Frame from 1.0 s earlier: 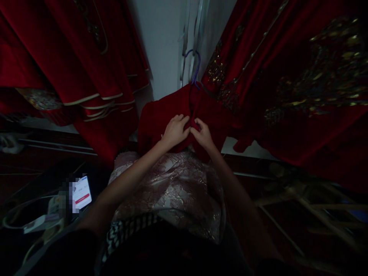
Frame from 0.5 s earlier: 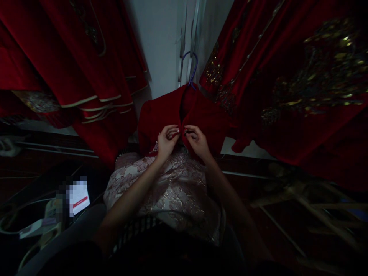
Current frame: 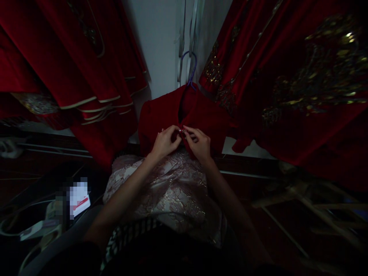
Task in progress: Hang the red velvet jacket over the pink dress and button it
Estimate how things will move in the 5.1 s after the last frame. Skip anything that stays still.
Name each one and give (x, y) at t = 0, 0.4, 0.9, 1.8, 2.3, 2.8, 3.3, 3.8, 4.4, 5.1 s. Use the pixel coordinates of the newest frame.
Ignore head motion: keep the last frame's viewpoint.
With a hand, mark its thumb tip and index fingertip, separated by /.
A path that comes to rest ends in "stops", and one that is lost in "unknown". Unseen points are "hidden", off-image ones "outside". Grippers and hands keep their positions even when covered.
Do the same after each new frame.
red velvet jacket: (183, 119) (183, 119) (184, 119) (184, 120) (183, 122) (184, 123) (183, 120) (185, 127) (183, 126) (185, 123)
left hand: (179, 136)/(181, 132) (184, 132)/(181, 131) (185, 132)/(183, 130) (184, 134)/(182, 134) (182, 133)/(183, 134) (177, 140)/(178, 136) (176, 140)/(179, 136) (166, 136)/(180, 141) (180, 144)/(179, 147) (164, 138)/(160, 130)
right hand: (188, 133)/(184, 127) (188, 131)/(186, 124) (187, 130)/(187, 122) (186, 132)/(189, 124) (186, 139)/(191, 128) (191, 150)/(193, 136) (216, 143)/(215, 141) (212, 186)/(195, 164) (178, 153)/(183, 147) (182, 144)/(184, 138)

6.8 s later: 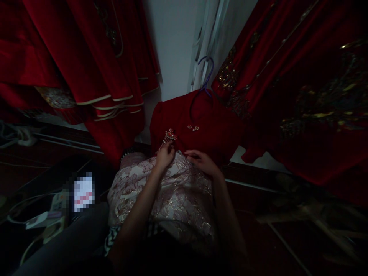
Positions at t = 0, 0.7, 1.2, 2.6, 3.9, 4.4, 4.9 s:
left hand: (174, 149)/(174, 142) (171, 149)/(159, 133) (175, 152)/(175, 149) (181, 163)/(179, 164) (185, 162)/(182, 159) stops
right hand: (188, 154)/(184, 150) (190, 157)/(188, 151) (187, 160)/(186, 154) (185, 161)/(182, 158) (193, 160)/(191, 157) (189, 161)/(187, 156) (189, 161)/(190, 159)

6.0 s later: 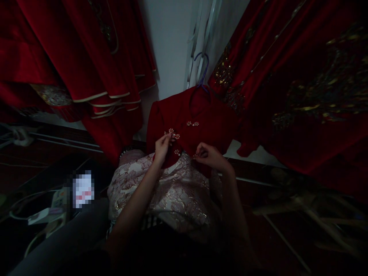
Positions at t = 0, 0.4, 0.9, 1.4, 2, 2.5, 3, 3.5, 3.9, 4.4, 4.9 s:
red velvet jacket: (193, 126) (193, 126) (194, 129) (194, 129) (191, 123) (193, 109) (189, 118) (155, 143) stops
pink brocade dress: (169, 191) (169, 191) (169, 191) (169, 191) (169, 191) (169, 191) (169, 191) (176, 174) (176, 175) (175, 179) (174, 181)
left hand: (170, 135)/(173, 135) (175, 135)/(174, 135) (195, 129)/(193, 121) (198, 125)/(196, 124) (188, 120)/(187, 107) (156, 102)/(156, 98) (154, 109)/(149, 112) (169, 106)/(169, 101) (158, 107)/(157, 112) (195, 134)/(195, 133) (195, 142)/(196, 141)
right hand: (196, 159)/(197, 155) (195, 159)/(198, 156) (200, 165)/(201, 161) (201, 156)/(203, 153) (193, 109)/(203, 108) (228, 111)/(223, 115) (228, 109)/(229, 119) (230, 113)/(231, 114) (243, 116)/(242, 119) (233, 126)/(232, 126) (248, 126)/(247, 128)

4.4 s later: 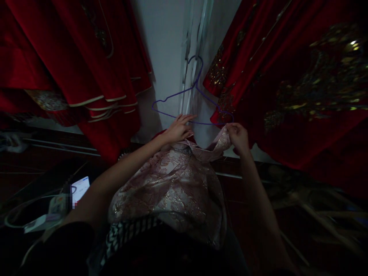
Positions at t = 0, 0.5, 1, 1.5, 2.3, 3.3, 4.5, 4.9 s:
red velvet jacket: (161, 134) (161, 134) (161, 134) (161, 134) (161, 134) (146, 131) (164, 118) (169, 120)
pink brocade dress: (174, 179) (172, 181) (175, 179) (176, 175) (176, 171) (174, 170) (171, 179) (171, 179)
left hand: (191, 134)/(191, 134) (192, 142)/(192, 141) (201, 140)/(200, 141) (157, 112)/(159, 116) (158, 104)/(159, 107) (145, 117)/(146, 120) (172, 95)/(170, 101) (170, 100)/(167, 104)
right hand: (228, 125)/(227, 126) (242, 125)/(242, 127) (228, 107)/(226, 107) (230, 104)/(229, 98) (228, 104)/(227, 100) (222, 106)/(223, 103) (187, 125)/(188, 129) (192, 114)/(198, 110)

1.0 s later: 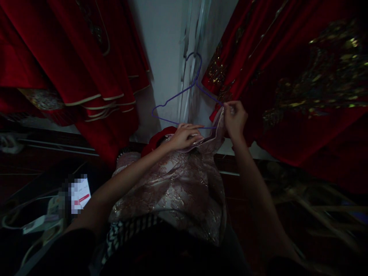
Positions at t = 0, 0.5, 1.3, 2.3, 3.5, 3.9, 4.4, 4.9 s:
red velvet jacket: (158, 139) (158, 139) (158, 139) (146, 130) (163, 117) (168, 120) (178, 115) (182, 117)
pink brocade dress: (175, 178) (177, 173) (177, 169) (174, 168) (171, 178) stops
left hand: (201, 139)/(200, 139) (156, 111)/(159, 115) (158, 102)/(158, 105) (144, 115)/(145, 119) (172, 93)/(169, 99) (169, 99)/(166, 103) (172, 107)/(169, 109) (174, 109)/(170, 110)
right hand: (228, 105)/(226, 105) (229, 102)/(229, 96) (228, 102)/(227, 98) (222, 104)/(223, 102) (186, 124)/(187, 128) (191, 112)/(198, 108) (230, 100)/(234, 98) (208, 108)/(210, 113)

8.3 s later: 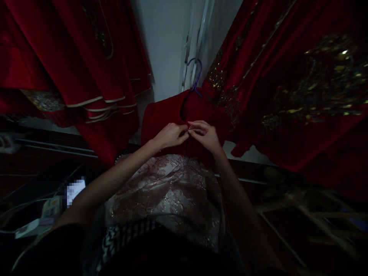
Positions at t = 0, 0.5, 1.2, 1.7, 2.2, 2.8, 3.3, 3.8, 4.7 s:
left hand: (187, 134)/(185, 135) (192, 133)/(189, 132) (186, 127)/(191, 136) (180, 131)/(186, 138) (175, 134)/(173, 132) (174, 138)/(174, 136) (167, 137)/(163, 133) stops
right hand: (189, 132)/(187, 124) (193, 129)/(190, 120) (210, 148)/(207, 135) (188, 154)/(191, 144) (198, 145)/(199, 140) (186, 156)/(185, 148) (174, 138)/(174, 134) (171, 136)/(170, 135) (170, 136)/(169, 135)

